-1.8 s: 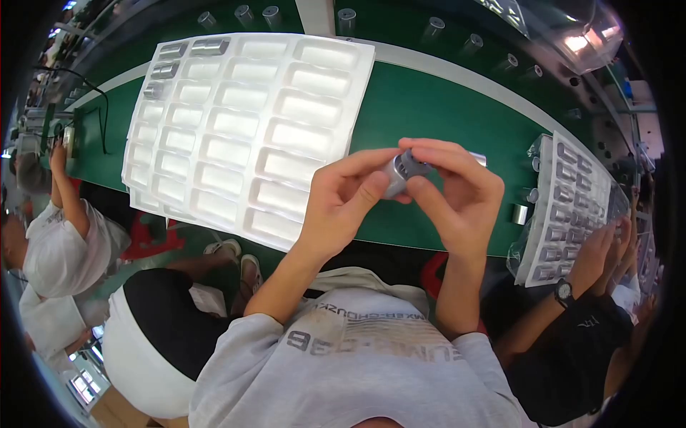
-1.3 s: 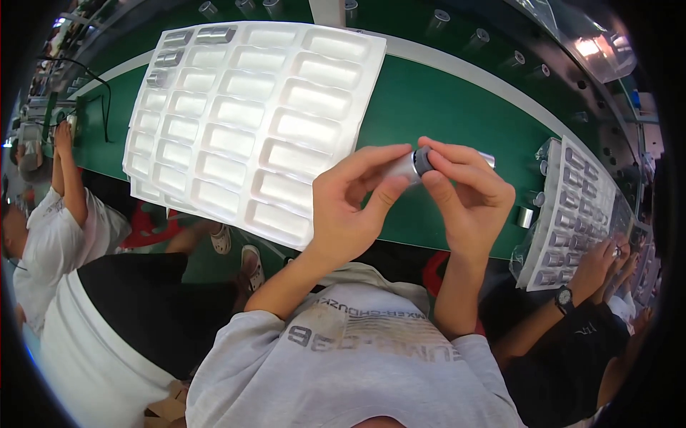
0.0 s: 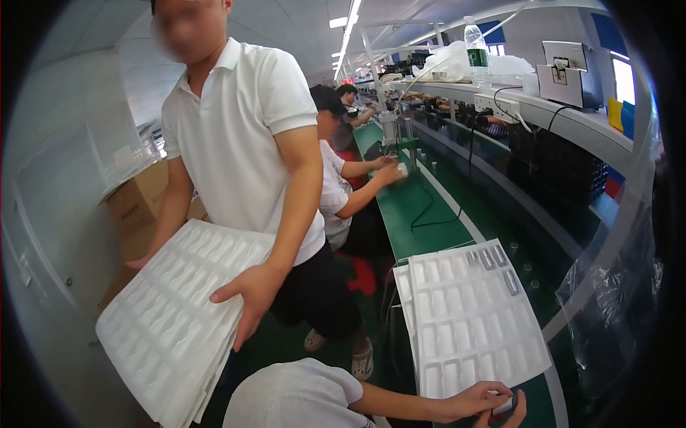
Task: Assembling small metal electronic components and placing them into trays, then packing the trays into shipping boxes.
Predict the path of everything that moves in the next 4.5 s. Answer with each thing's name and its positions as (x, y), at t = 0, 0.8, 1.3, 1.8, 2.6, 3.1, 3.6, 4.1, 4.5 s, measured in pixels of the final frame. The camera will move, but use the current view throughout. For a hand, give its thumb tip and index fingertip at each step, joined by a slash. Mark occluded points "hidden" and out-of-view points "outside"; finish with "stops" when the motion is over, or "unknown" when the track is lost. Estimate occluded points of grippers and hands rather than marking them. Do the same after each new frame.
silver metal cylindrical shell: (501, 404) (497, 371) (504, 365) (508, 361) hidden hidden hidden hidden hidden
dark grey electronic insert: (512, 401) (504, 367) (511, 360) hidden hidden hidden hidden hidden hidden
silver metal cylindrical shell: (473, 259) (473, 259) (473, 259) (473, 259) (473, 259) (455, 225) (467, 243) (489, 358) (488, 362)
left hand: (507, 399)/(511, 397) (498, 364)/(504, 359) (507, 353)/(510, 356) (512, 350)/(513, 352) (475, 273)/(477, 274) (455, 221)/(452, 220) (474, 246)/(469, 237) (485, 364)/(500, 349) (484, 367)/(500, 354)
right hand: (505, 398)/(516, 395) (498, 373)/(510, 360) (498, 369)/(519, 357) (501, 365)/(521, 356) unknown

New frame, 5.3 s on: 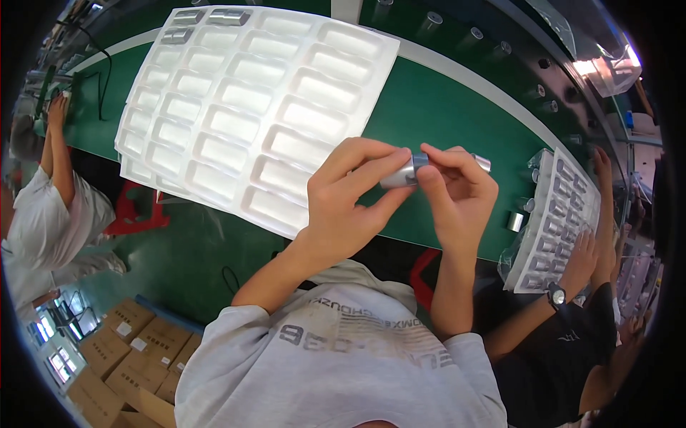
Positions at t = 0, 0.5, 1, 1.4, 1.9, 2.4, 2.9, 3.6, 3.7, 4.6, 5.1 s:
silver metal cylindrical shell: (399, 172) (406, 173) (420, 161) (423, 173) (431, 178) (512, 63) hidden hidden hidden hidden hidden
dark grey electronic insert: (420, 166) (418, 162) (424, 150) (426, 154) hidden hidden hidden hidden hidden hidden hidden
silver metal cylindrical shell: (219, 17) (219, 17) (219, 17) (219, 17) (219, 17) (219, 17) (207, 14) (190, 10) (212, 8) (426, 150) (420, 151)
dark grey electronic insert: hidden hidden hidden hidden hidden hidden hidden hidden hidden (493, 153) (472, 141)
left hand: (401, 185)/(406, 154) (398, 180)/(406, 155) (410, 175)/(425, 154) (403, 180)/(427, 156) (397, 171)/(407, 135) (182, 24)/(193, 5) (217, 8)/outside (204, 8)/outside (212, 19)/outside (422, 138)/(435, 133) (425, 147)/(430, 128)
right hand: (416, 170)/(426, 149) (417, 169)/(417, 147) (408, 171)/(419, 133) (417, 175)/(423, 146) (403, 178)/(437, 142) (512, 54)/(516, 39) (480, 43)/(486, 28) (529, 53)/(527, 44) (532, 29)/(531, 19) (511, 147)/(485, 122) (484, 148)/(473, 124)

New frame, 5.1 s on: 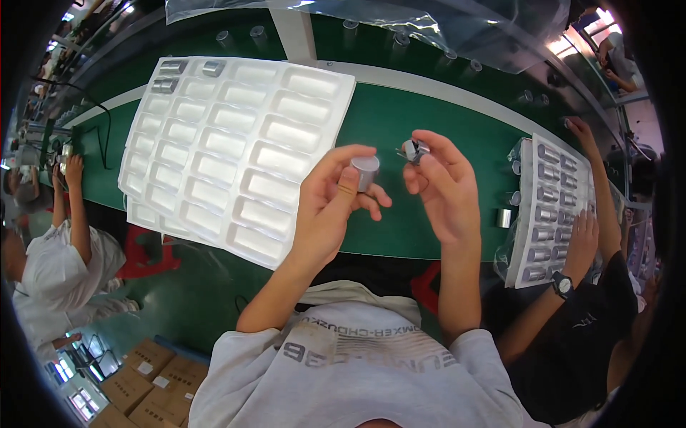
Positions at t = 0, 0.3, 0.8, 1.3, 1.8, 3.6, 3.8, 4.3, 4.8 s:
silver metal cylindrical shell: (363, 172) (359, 167) (378, 179) (383, 187) (394, 178) (488, 70) (482, 69) (467, 67) hidden
dark grey electronic insert: (414, 151) (408, 165) (404, 171) (404, 178) (412, 169) hidden hidden hidden hidden
silver metal cylindrical shell: (212, 67) (212, 67) (212, 67) (212, 67) (212, 67) (212, 67) (212, 67) (222, 50) (230, 39)
left hand: (358, 169)/(369, 150) (371, 180)/(359, 144) (378, 195)/(369, 158) (386, 201)/(373, 170) (399, 193)/(383, 166) (302, 175)/(294, 142) (199, 88)/(202, 71) (202, 64)/(216, 46) (208, 52)/(217, 37)
right hand: (425, 155)/(413, 134) (419, 167)/(408, 147) (411, 176)/(402, 154) (414, 185)/(402, 163) (412, 182)/(409, 156) (479, 74)/(482, 59) (454, 69)/(458, 48) (498, 181)/(505, 154) (453, 71)/(461, 61)

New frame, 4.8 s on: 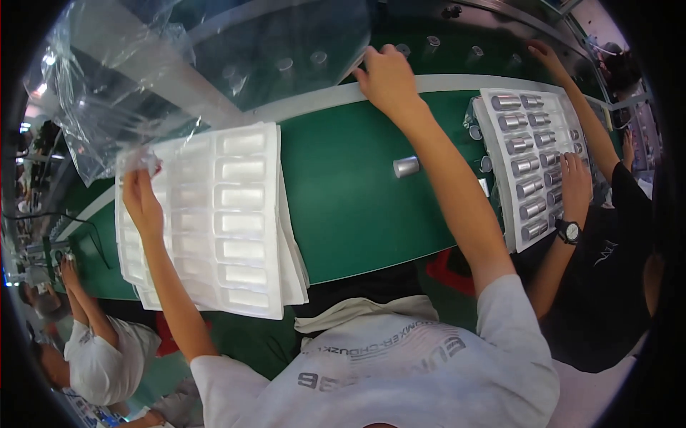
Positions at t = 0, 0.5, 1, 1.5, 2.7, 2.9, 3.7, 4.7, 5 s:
silver metal cylindrical shell: (147, 163) (152, 199) (166, 188) (152, 211) (316, 230) (318, 232) (331, 237) (333, 231) (345, 228)
dark grey electronic insert: hidden hidden hidden hidden (415, 140) (417, 141) (348, 218) (348, 215) (345, 209)
left hand: (143, 168)/(144, 151) (147, 211)/(152, 191) (170, 219)/(172, 204) (151, 227)/(155, 213) (323, 230)/(320, 200) (318, 230)/(324, 205) (344, 242)/(337, 208) (339, 233)/(333, 208) (332, 222)/(350, 204)
right hand: (365, 72)/(370, 58) (349, 59)/(343, 46) (383, 3)/(381, 0) (426, 6)/(431, 2) (410, 146)/(409, 132) (411, 153)/(414, 129) (358, 230)/(345, 208) stops

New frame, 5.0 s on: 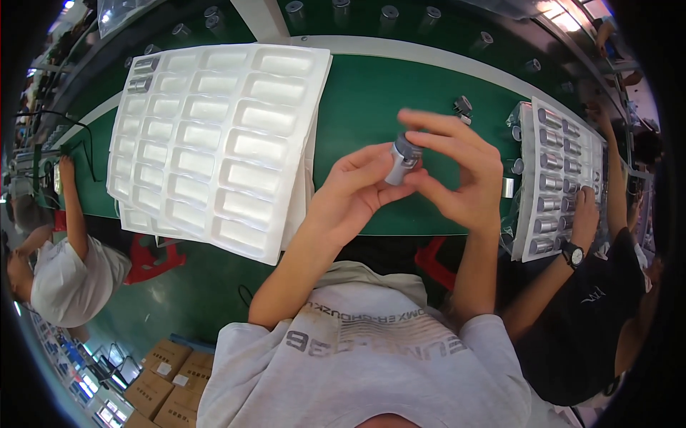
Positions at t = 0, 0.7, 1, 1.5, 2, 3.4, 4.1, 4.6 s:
silver metal cylindrical shell: (400, 167) (396, 174) (399, 177) (403, 152) (402, 151) hidden hidden hidden
dark grey electronic insert: (408, 146) (405, 153) (412, 160) hidden hidden hidden hidden hidden
silver metal cylindrical shell: (145, 83) (145, 83) (145, 83) hidden hidden (146, 79) (183, 81) (364, 169)
dark grey electronic insert: (463, 105) (463, 105) (463, 105) (463, 105) (463, 105) (463, 105) (458, 99) (406, 147)
left hand: (383, 158)/(403, 146) (381, 165)/(399, 153) (387, 169)/(400, 156) (383, 142)/(398, 132) (384, 136)/(395, 128) (144, 81)/(149, 65) (164, 77)/(179, 63) (353, 175)/(360, 129)
right hand: (413, 169)/(414, 141) (413, 167)/(416, 154) (422, 174)/(416, 157) (399, 166)/(420, 131) (401, 152)/(414, 124) (522, 48)/(516, 34) (460, 105)/(464, 78) (408, 168)/(408, 129)

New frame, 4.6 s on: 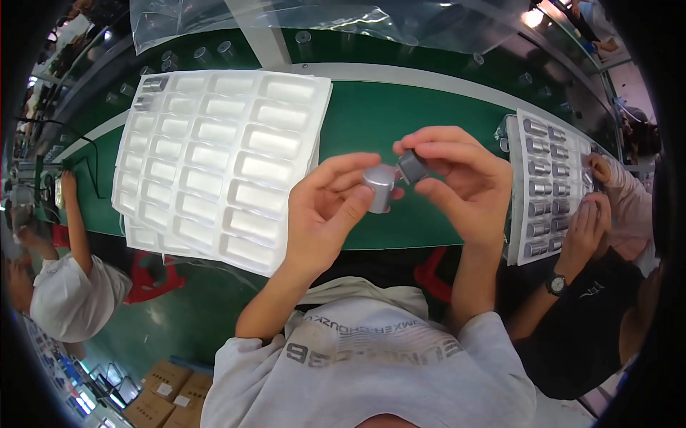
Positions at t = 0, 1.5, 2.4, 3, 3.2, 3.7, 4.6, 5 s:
silver metal cylindrical shell: (378, 187) (393, 116) hidden hidden hidden hidden hidden hidden
silver metal cylindrical shell: (143, 104) (143, 104) (143, 76) (394, 182) (406, 179) (419, 170) (403, 155) (398, 158)
dark grey electronic insert: (456, 134) (456, 134) (474, 129) (439, 126) (427, 126) (440, 133) (429, 147) (423, 150)
left hand: (371, 193)/(373, 153) (365, 171)/(335, 124) (153, 75)/(147, 66) (388, 176)/(388, 149) (402, 172)/(408, 155) (428, 173)/(422, 149) (403, 166)/(399, 137) (402, 171)/(394, 140)
right hand: (419, 183)/(418, 150) (405, 119)/(406, 88) (478, 128)/(475, 108) (467, 125)/(468, 113) (459, 123)/(458, 108) (469, 142)/(467, 114) (448, 149)/(439, 126) (431, 161)/(432, 130)

